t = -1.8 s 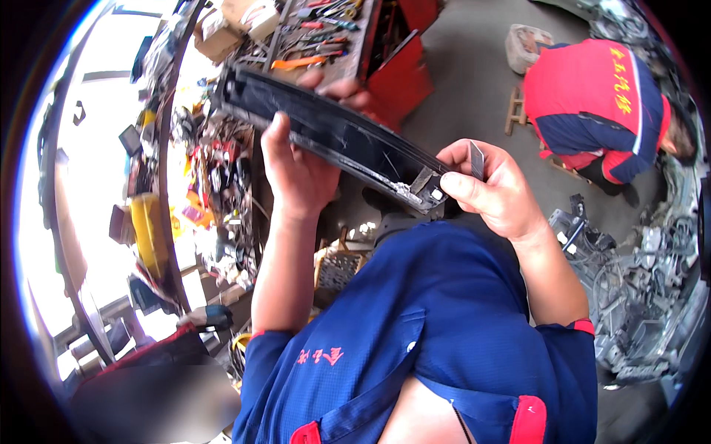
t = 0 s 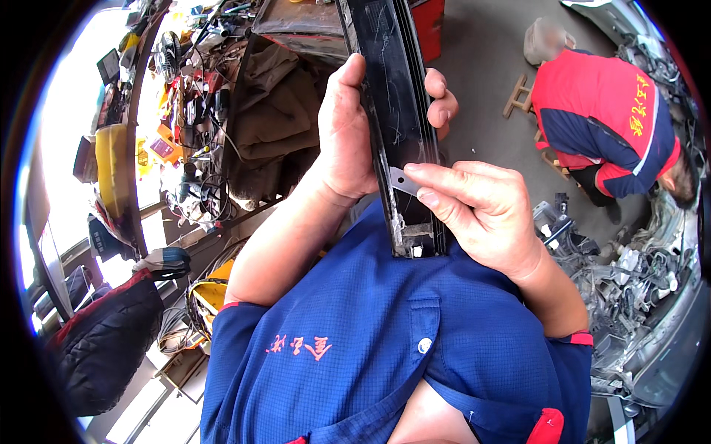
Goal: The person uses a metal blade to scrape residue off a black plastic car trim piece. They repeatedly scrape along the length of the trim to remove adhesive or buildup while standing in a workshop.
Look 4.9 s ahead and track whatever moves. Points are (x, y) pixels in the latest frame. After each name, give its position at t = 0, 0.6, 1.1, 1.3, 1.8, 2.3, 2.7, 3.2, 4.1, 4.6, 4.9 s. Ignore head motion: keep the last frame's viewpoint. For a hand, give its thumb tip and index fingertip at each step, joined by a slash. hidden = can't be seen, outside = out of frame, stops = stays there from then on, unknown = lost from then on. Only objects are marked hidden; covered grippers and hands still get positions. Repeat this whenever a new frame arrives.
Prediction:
black plastic car trim piece: (398, 100) (406, 94) (414, 98) (412, 103) (409, 114) (407, 108) (412, 102) (410, 96) (408, 106) (381, 91) (373, 87)
metal scraper blade: (405, 183) (411, 174) (414, 181) (411, 190) (410, 209) (408, 190) (416, 197) (416, 190) (413, 197) (452, 172) (435, 194)
left hand: (347, 49)/(434, 84) (344, 40)/(448, 73) (359, 43)/(458, 85) (357, 51)/(453, 89) (359, 61)/(447, 101) (355, 53)/(442, 91) (361, 46)/(444, 85) (362, 41)/(445, 79) (360, 52)/(443, 93) (322, 41)/(412, 56) (312, 39)/(400, 53)
right hand: (423, 197)/(411, 168) (427, 189)/(415, 158) (430, 196)/(417, 166) (429, 205)/(414, 177) (427, 223)/(411, 199) (425, 204)/(411, 175) (431, 208)/(415, 180) (435, 204)/(421, 175) (430, 212)/(414, 187) (447, 188)/(442, 149) (422, 195)/(416, 173)

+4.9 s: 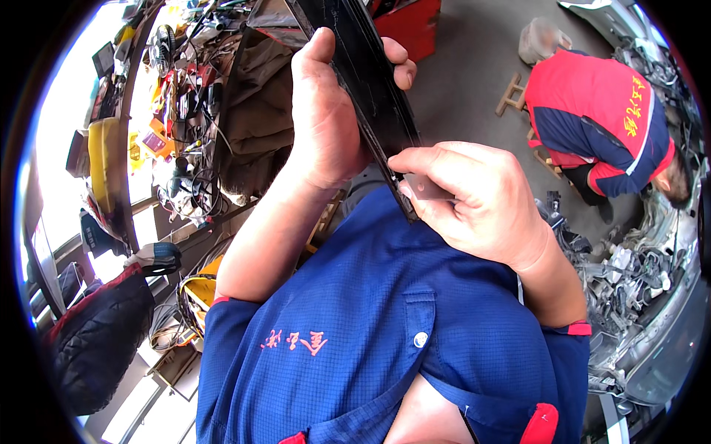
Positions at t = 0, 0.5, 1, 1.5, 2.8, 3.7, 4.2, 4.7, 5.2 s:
black plastic car trim piece: (366, 80) (345, 71) (321, 89) (292, 63) (288, 52) (297, 66) (293, 64) (293, 68) (284, 70)
metal scraper blade: (427, 188) (399, 151) (529, 136) (478, 136) (312, 143) (321, 180) (311, 168) (310, 167) (312, 172)
left hand: (307, 32)/(394, 46) (300, 46)/(364, 47) (279, 78)/(287, 33) (226, 33)/outside (254, 28)/(315, 21) (263, 38)/(321, 37) (258, 36)/(315, 34) (259, 40)/(316, 39) (251, 43)/(308, 40)
right hand: (414, 188)/(408, 166) (418, 164)/(428, 154) (497, 130)/(487, 126) (454, 141)/(442, 133) (335, 149)/(312, 129) (346, 186)/(314, 171) (338, 172)/(305, 153) (337, 176)/(304, 155) (335, 179)/(304, 161)

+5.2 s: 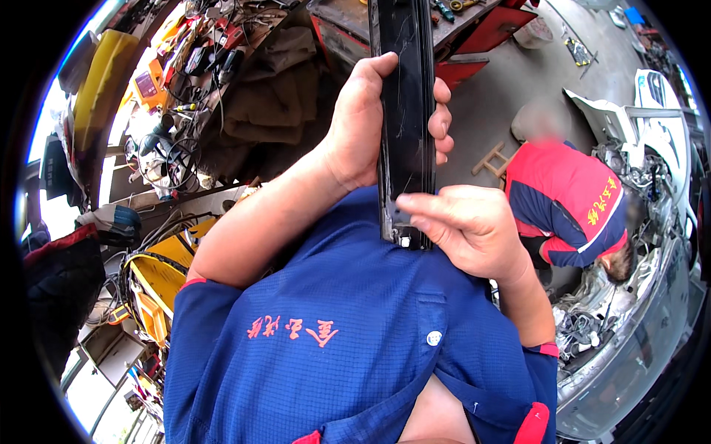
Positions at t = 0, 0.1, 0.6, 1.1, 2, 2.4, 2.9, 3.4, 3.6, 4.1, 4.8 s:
metal scraper blade: (400, 213) (402, 204) (399, 215) (399, 218) (395, 226) (389, 219) (390, 210) (390, 205) (396, 216) (393, 214) (395, 200)
right hand: (417, 225)/(401, 202) (417, 219)/(404, 193) (418, 221)/(404, 196) (419, 224)/(404, 201) (416, 236)/(396, 216) (413, 228)/(395, 204) (410, 222)/(395, 197) (410, 218)/(396, 193) (414, 226)/(397, 203) (414, 222)/(398, 200) (412, 209)/(400, 183)

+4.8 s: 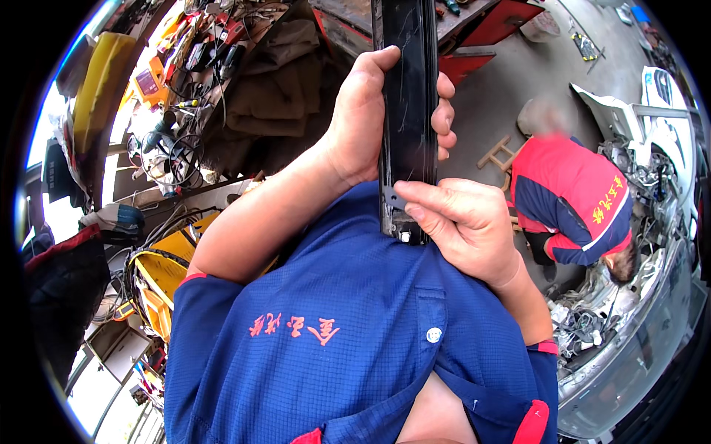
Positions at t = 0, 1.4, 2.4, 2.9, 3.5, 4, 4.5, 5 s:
black plastic car trim piece: (409, 98) (428, 106) (334, 51) (322, 8) outside outside outside outside
metal scraper blade: (397, 200) (494, 85) (416, 19) outside outside outside outside outside
left hand: (384, 48)/(446, 87) (433, 50)/(435, 49) (264, 123)/(252, 114) (244, 88)/(240, 71) (315, 16)/outside (323, 13)/outside (300, 11)/outside (284, 22)/(272, 4)
right hand: (415, 209)/(402, 183) (458, 84)/(454, 73) (366, 24)/(380, 17) outside outside outside outside outside

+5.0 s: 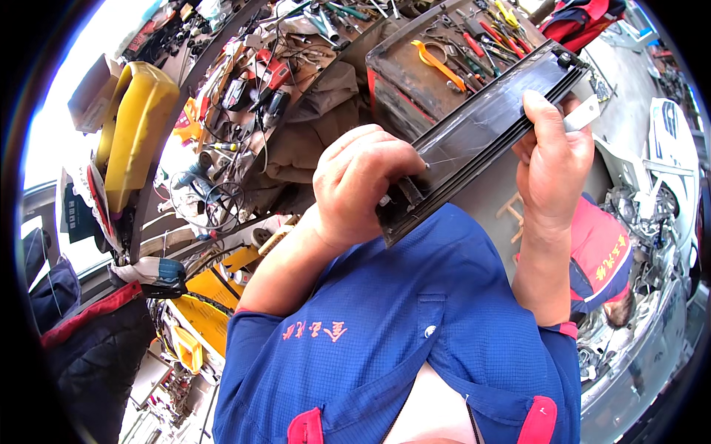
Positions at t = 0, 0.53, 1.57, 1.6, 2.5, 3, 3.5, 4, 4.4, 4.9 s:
black plastic car trim piece: (480, 135) (478, 137) (486, 139) (485, 140) (513, 133) (470, 149) (484, 164) (512, 163) (475, 144) (478, 187)
metal scraper blade: (581, 114) (583, 116) (589, 113) (587, 112) (603, 128) (562, 176) (551, 186) (588, 182) (559, 190) (423, 174)
left hand: (416, 176)/(413, 159) (418, 170)/(416, 147) (433, 183)/(423, 161) (433, 180)/(422, 159) (349, 136)/(355, 126) (359, 158)/(372, 174) (401, 177)/(390, 174) (375, 167)/(406, 174) (421, 176)/(423, 173) (426, 207)/(438, 200)
right hand: (536, 91)/(537, 87) (535, 92)/(537, 92) (543, 94)/(539, 85) (542, 95)/(537, 84) (561, 96)/(562, 83) (524, 137)/(539, 112) (515, 154)/(536, 135) (556, 152)/(566, 130) (578, 161)/(540, 171) (460, 195)/(439, 164)

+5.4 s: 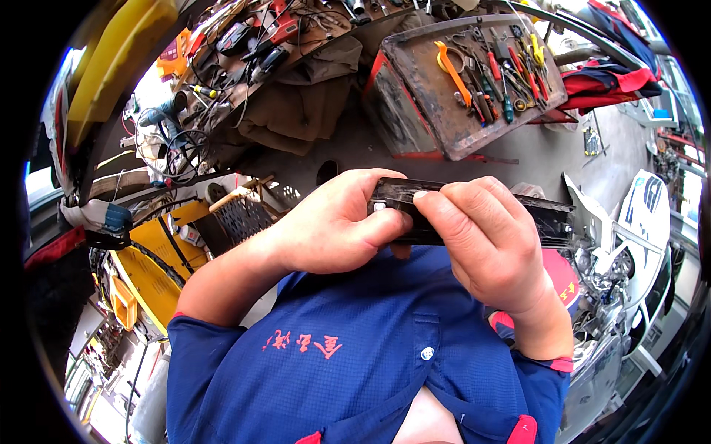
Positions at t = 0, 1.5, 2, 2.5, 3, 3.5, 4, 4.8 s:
black plastic car trim piece: (469, 213) (437, 257) (433, 258) (428, 258) (427, 248) (444, 211) (432, 134) (541, 157)
metal scraper blade: (413, 198) (451, 260) (455, 260) (448, 278) (473, 238) (439, 194) (412, 179) (562, 205)
left hand: (419, 219)/(428, 213) (403, 252)/(412, 242) (401, 251)/(415, 242) (403, 256)/(418, 246) (397, 249)/(416, 236) (395, 233)/(404, 221) (354, 179)/(358, 175) (409, 192)/(428, 148)
right hand: (443, 226)/(430, 193) (438, 252)/(438, 239) (444, 246)/(422, 226) (452, 255)/(436, 236) (451, 238)/(464, 226) (432, 201)/(436, 190) (410, 169)/(420, 170) (547, 176)/(556, 150)

